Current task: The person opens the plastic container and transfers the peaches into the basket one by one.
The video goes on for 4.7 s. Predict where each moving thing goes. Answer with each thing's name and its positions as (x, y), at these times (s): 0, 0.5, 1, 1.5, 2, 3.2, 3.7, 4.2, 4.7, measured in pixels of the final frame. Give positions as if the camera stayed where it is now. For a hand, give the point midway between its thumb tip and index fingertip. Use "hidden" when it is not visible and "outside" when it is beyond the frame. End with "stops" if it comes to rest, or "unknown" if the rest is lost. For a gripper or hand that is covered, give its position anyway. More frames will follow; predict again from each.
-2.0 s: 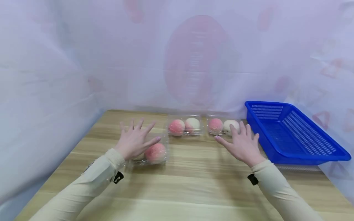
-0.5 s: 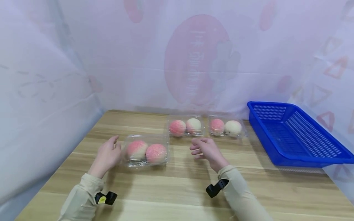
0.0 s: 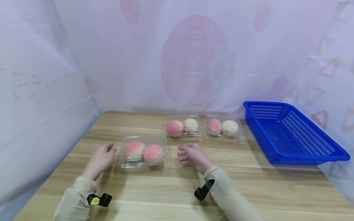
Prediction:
clear plastic clamshell container: (143, 152) (143, 152) (143, 152) (143, 152) (144, 151) (169, 155) (175, 158) stops
pink peach: (153, 154) (153, 154) (153, 154) (153, 155) (154, 154) (180, 157) (186, 161) stops
left hand: (110, 144) (113, 149) (116, 150) (118, 150) (120, 151) (141, 153) (148, 157) stops
right hand: (174, 148) (168, 151) (164, 151) (161, 152) (162, 153) (189, 157) (195, 161) (196, 163) (193, 164)

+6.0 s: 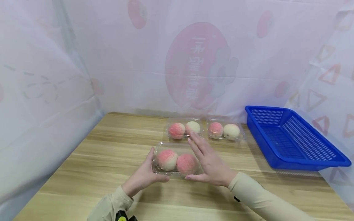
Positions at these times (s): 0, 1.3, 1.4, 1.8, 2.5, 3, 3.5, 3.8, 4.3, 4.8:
right hand: (184, 157) (171, 163) stops

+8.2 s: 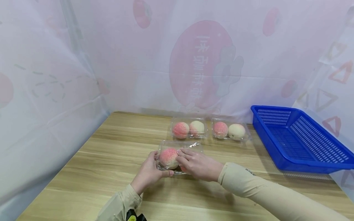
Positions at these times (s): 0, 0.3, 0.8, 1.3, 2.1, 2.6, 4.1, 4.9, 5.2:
clear plastic clamshell container: (178, 158) (178, 158) (178, 158) (179, 158) (179, 158) (180, 159) (180, 158) (180, 154) (181, 150)
right hand: (174, 163) (175, 163) (175, 163) (175, 162) (175, 162) (176, 155) (173, 144) (176, 134) (182, 122)

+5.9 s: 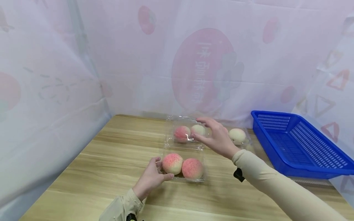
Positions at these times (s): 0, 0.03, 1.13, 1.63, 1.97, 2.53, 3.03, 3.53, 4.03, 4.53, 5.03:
right hand: (189, 128) (190, 128) (190, 154) (188, 161) (188, 163) (185, 164) (185, 165) stops

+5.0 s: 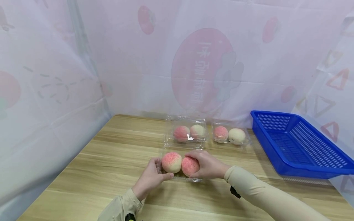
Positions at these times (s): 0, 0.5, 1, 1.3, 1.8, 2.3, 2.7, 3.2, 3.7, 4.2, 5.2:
pink peach: (191, 166) (191, 166) (191, 164) (191, 162) (192, 158) (192, 157) (193, 155) (193, 154) (193, 151) (195, 145) (230, 139)
right hand: (182, 166) (182, 166) (183, 165) (183, 163) (183, 159) (183, 157) (184, 156) (184, 154) (184, 151) (188, 144) (224, 136)

